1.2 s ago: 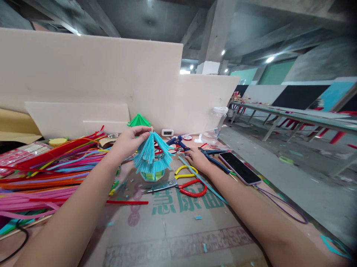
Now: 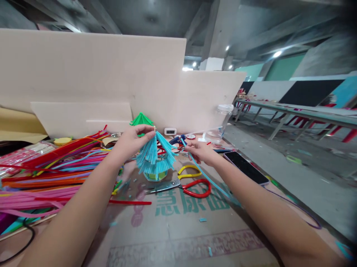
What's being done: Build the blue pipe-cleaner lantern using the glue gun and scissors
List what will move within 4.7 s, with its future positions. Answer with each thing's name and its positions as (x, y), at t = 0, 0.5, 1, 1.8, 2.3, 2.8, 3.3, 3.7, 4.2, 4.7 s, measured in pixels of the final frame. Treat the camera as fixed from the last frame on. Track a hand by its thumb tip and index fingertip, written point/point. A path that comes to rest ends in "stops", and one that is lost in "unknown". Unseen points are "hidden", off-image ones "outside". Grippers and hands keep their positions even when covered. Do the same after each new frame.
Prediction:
blue pipe-cleaner lantern: (156, 156) (156, 157) (155, 159) (152, 155) (141, 153) (140, 153) (138, 152) (140, 155) (138, 156) (137, 155)
red and yellow handled scissors: (180, 183) (180, 183) (180, 183) (180, 183) (180, 183) (193, 171) (206, 160) (212, 153) (201, 133) (201, 116)
long blue pipe cleaner: (211, 180) (174, 200) (174, 200) (174, 200) (174, 200) (174, 200) (177, 173) (190, 160) (173, 172) (157, 183)
small metal snips: (185, 145) (183, 150) (184, 147) (191, 155) stops
left hand: (156, 133)/(155, 131) (155, 133)/(156, 130) (156, 134)/(156, 132) (151, 128)/(150, 130) (140, 123)/(139, 125) (138, 121)/(139, 124) (137, 120)/(139, 124) (141, 123)/(141, 126) (138, 122)/(139, 126) (140, 124)/(141, 128)
right hand: (184, 148)/(184, 152) (181, 151)/(180, 150) (183, 151)/(185, 154) (197, 156)/(195, 154) unknown

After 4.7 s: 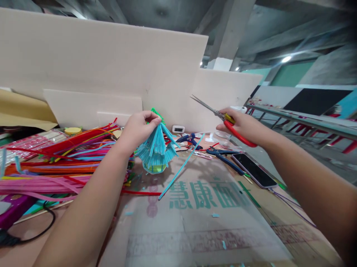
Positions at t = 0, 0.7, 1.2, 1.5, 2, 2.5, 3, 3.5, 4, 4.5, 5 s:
blue pipe-cleaner lantern: (156, 149) (157, 149) (162, 153) (164, 154) (166, 155) stops
red and yellow handled scissors: (220, 116) (200, 158) (193, 159) (191, 161) (193, 164) (196, 163) (192, 164) (194, 165) (200, 169) stops
left hand: (162, 119)/(161, 123) (163, 120)/(162, 124) (167, 122)/(164, 126) (169, 124)/(167, 127) (172, 126)/(169, 129) stops
right hand: (214, 128)/(215, 116) (207, 169)/(199, 164) (200, 166)/(189, 167) (200, 167)/(189, 168) (202, 178)/(189, 171) (205, 174)/(193, 173) (202, 178)/(189, 172) (200, 178)/(193, 172) (204, 175)/(196, 179) (204, 176)/(197, 179) (204, 179)/(197, 175)

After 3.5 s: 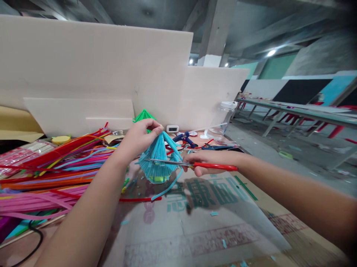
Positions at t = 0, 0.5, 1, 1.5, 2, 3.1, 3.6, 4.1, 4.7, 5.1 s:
red and yellow handled scissors: (189, 165) (195, 168) (192, 169) (194, 167) (192, 166) (193, 168) (192, 167) (201, 172) (198, 165) (194, 162)
right hand: (195, 179)/(188, 172) (199, 175)/(192, 179) (198, 176)/(193, 179) (199, 179)/(192, 175) (194, 180)/(195, 175) (196, 178)/(194, 178) (196, 182)/(198, 175) (207, 185)/(199, 178) (204, 177)/(198, 172) (200, 175)/(196, 170)

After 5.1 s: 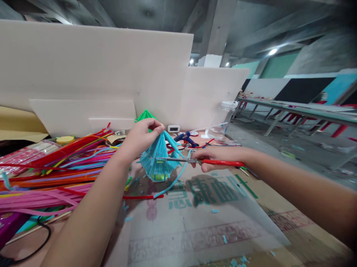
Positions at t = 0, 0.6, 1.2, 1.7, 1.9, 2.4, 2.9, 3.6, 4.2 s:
blue pipe-cleaner lantern: (160, 157) (160, 157) (161, 157) (151, 152) stops
red and yellow handled scissors: (195, 161) (193, 162) (194, 163) (179, 156) (180, 154) (186, 155) (184, 156) stops
left hand: (164, 127)/(163, 131) (163, 126)/(161, 131) (164, 126)/(162, 130) (153, 123)/(151, 128) (153, 123)/(150, 127) (155, 123)/(153, 127) stops
right hand: (201, 173)/(197, 168) (196, 175)/(194, 169) (199, 174)/(195, 170) (182, 164)/(179, 160) (184, 164)/(182, 161) (188, 161)/(185, 161) (186, 165)/(182, 165) (186, 164)/(182, 162) (187, 164)/(184, 159)

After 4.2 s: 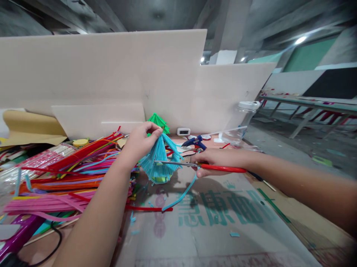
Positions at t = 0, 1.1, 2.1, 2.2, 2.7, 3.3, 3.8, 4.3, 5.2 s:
blue pipe-cleaner lantern: (160, 159) (163, 163) (163, 162) (163, 162) (164, 162) (167, 162) (170, 161) (172, 165) (170, 163)
red and yellow handled scissors: (194, 165) (201, 173) (197, 168) (197, 169) (197, 178) (215, 195) (215, 198) stops
long blue pipe cleaner: (186, 193) (186, 193) (186, 193) (186, 193) (186, 193) (186, 193) (186, 193) (186, 193) (193, 177)
left hand: (162, 130)/(161, 134) (166, 131)/(164, 135) (166, 131)/(166, 135) (167, 131)/(165, 134) (166, 131)/(164, 135) (168, 130)/(166, 133) (169, 130)/(167, 133) (176, 133)/(174, 136) (171, 130)/(168, 133)
right hand: (200, 177)/(195, 169) (205, 185)/(204, 179) (202, 183)/(203, 175) (201, 182)/(202, 174) (203, 186)/(201, 185) (223, 197)/(204, 187) (195, 169)/(198, 167) (180, 169)/(179, 164) (204, 172)/(202, 174)

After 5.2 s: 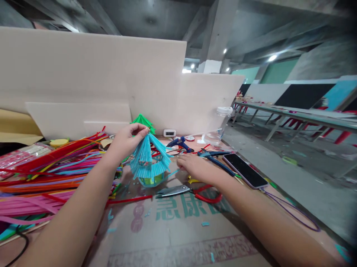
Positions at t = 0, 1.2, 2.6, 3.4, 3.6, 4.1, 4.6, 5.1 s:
long blue pipe cleaner: (172, 174) (172, 161) (189, 198) (182, 201) (177, 198) stops
left hand: (150, 129)/(149, 132) (145, 120)/(147, 119) (164, 134)/(161, 139) (141, 124)/(141, 123) (146, 130)/(148, 129) (148, 133)/(150, 132) (146, 131)/(148, 127) (148, 131)/(146, 136)
right hand: (183, 169)/(181, 170) (176, 165)/(179, 169) (169, 166)/(173, 170) (164, 168)/(167, 176) (159, 164)/(162, 172) stops

